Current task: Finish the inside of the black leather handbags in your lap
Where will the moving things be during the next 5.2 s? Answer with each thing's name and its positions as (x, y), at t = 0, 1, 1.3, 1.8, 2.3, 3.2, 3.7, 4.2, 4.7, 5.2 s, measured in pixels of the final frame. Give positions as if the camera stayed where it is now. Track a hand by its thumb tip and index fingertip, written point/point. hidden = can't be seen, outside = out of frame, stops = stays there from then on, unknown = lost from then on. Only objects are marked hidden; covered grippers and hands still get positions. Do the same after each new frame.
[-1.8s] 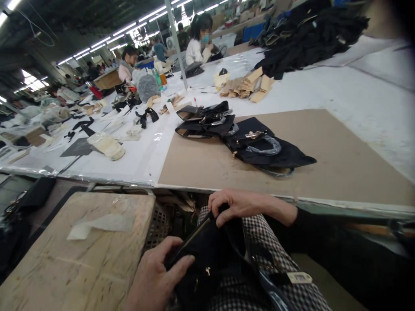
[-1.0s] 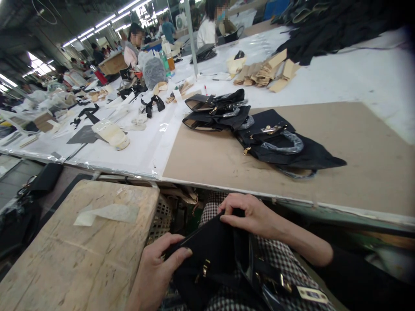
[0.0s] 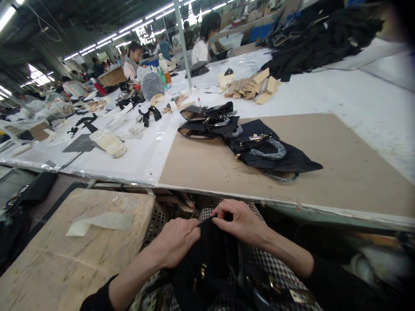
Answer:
black leather handbag with gold hardware: (211, 261) (211, 255) (219, 258) (255, 268) (256, 258) (255, 265) (249, 273) (255, 272) (266, 274) (270, 265)
left hand: (198, 228)/(196, 243) (212, 224)/(207, 219) (226, 228)/(227, 220) (217, 240)/(229, 235) (240, 232)/(240, 232) (242, 235)/(239, 237) (237, 233)/(233, 239) (219, 227)/(210, 235) (228, 225)/(226, 230) (233, 247)/(234, 228)
right hand: (216, 219)/(222, 223) (233, 245)/(233, 214) (250, 255)/(249, 215) (296, 252)/(281, 245) (286, 249)/(278, 247) (274, 242)/(277, 253) (250, 240)/(259, 250) unknown

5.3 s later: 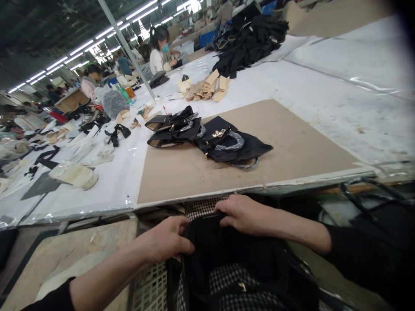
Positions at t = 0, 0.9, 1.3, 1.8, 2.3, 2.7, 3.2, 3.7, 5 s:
black leather handbag with gold hardware: (237, 255) (243, 256) (245, 259) (244, 259) (244, 261) (246, 261) (249, 261) (247, 268) (245, 272)
left hand: (194, 254)/(202, 238) (202, 231)/(202, 223) (209, 228)/(211, 226) (208, 228)/(210, 226) (207, 228)/(210, 229) (209, 229)/(210, 229) (212, 229)/(213, 224) (209, 235)/(214, 230) (202, 233)/(202, 242)
right hand: (223, 222)/(220, 217) (218, 232)/(216, 223) (221, 225)/(217, 223) (223, 226)/(221, 226) (224, 226)/(221, 226) (223, 226)/(220, 225) (223, 228)/(220, 215) (219, 247)/(211, 235) (216, 237)/(228, 243)

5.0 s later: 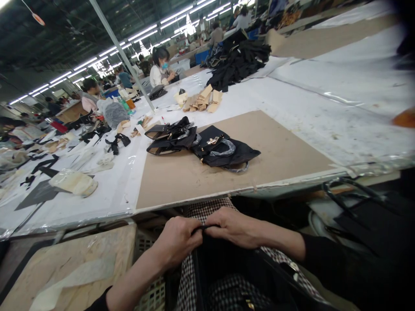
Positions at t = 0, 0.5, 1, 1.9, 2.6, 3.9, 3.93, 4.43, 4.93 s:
black leather handbag with gold hardware: (237, 263) (240, 264) (243, 261) (214, 272) (210, 264) (223, 240) (227, 241) (239, 247) (230, 247)
left hand: (198, 231)/(198, 239) (202, 231)/(206, 237) (216, 242)/(210, 220) (181, 257)/(181, 261) (173, 283)/(183, 276) (198, 265)/(201, 247) (201, 265)/(203, 246) (202, 259)/(207, 248) (201, 262)/(205, 255)
right hand: (210, 233)/(221, 238) (210, 232)/(214, 237) (204, 232)/(195, 226) (184, 253)/(183, 250) (194, 237)/(192, 244) (231, 243)/(224, 205) (235, 249)/(228, 207) (279, 272)/(249, 212) (274, 278)/(262, 244)

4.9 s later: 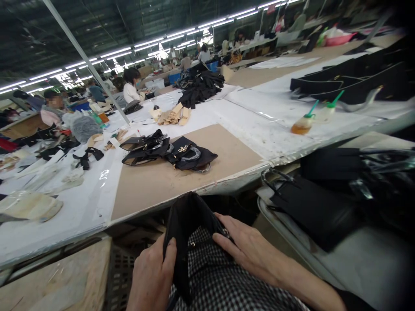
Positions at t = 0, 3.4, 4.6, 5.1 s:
black leather handbag with plastic-wrapped handles: (191, 155) hidden (202, 233) (192, 244)
right hand: (217, 235)/(213, 218) (221, 190)/(215, 189) (226, 226)/(223, 237) (192, 232)/(190, 234)

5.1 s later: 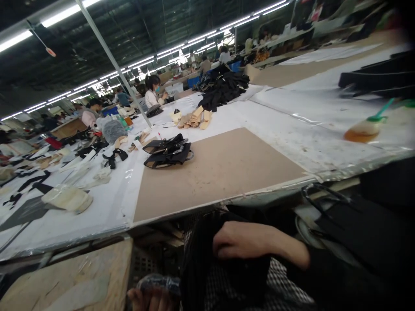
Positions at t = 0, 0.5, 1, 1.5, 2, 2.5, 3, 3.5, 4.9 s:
black leather handbag with plastic-wrapped handles: (220, 268) (196, 257) (196, 249) (196, 252) (196, 260) (206, 256) (201, 256) (220, 251) (224, 246)
right hand: (222, 255)/(220, 257) (179, 233)/(178, 230) (186, 226)/(185, 219) (185, 228)/(184, 222) (177, 239)/(175, 240) (185, 229)/(182, 228) (234, 247)/(227, 243) (258, 241)/(244, 239) (255, 233)/(257, 247)

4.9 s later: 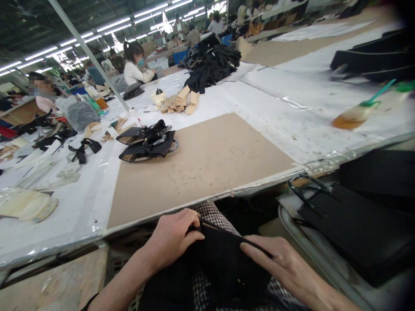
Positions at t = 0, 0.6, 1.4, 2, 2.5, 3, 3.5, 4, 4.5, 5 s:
black leather handbag with plastic-wrapped handles: (207, 263) (212, 263) (215, 266) (211, 270) (215, 284) (213, 281) (215, 272) (214, 262) stops
left hand: (202, 235)/(198, 230) (199, 224)/(196, 228) (203, 225)/(197, 227) (180, 247)/(192, 238) (194, 256)/(196, 254) (189, 251)/(188, 238) (186, 233)/(185, 229) (190, 228)/(190, 229) (193, 235)/(192, 237) (191, 229)/(184, 234)
right hand: (245, 247)/(245, 260) (245, 244)/(239, 252) (245, 245)/(236, 251) (210, 231)/(206, 235) (220, 244)/(202, 246) (204, 242)/(207, 247) (203, 228)/(200, 231) (202, 225)/(202, 228) (203, 228)/(202, 227) (204, 228)/(199, 228)

